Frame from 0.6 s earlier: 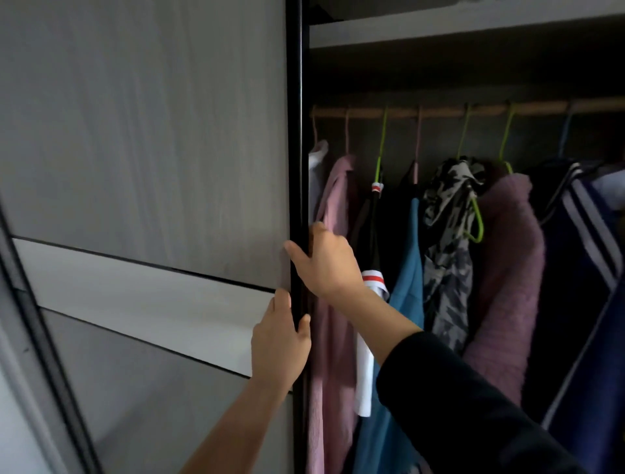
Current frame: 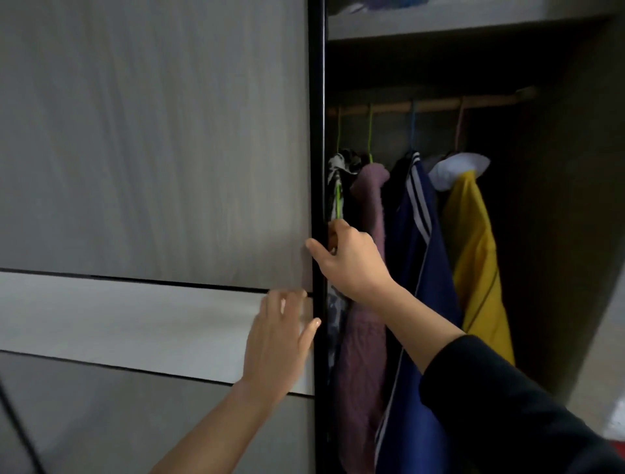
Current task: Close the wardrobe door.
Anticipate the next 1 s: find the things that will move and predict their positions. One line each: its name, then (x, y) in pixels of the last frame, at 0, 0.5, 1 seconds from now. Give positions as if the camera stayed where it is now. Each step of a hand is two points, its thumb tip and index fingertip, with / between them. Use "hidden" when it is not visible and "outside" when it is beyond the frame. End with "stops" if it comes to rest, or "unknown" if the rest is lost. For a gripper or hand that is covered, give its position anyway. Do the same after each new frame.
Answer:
gray sliding wardrobe door with white stripe: (151, 235) (283, 236) (351, 243)
left hand: (320, 319)/(303, 291) (385, 342)/(376, 249) (442, 354)/(461, 256)
right hand: (305, 234)/(326, 229) (466, 255)/(472, 180) (552, 255)/(536, 206)

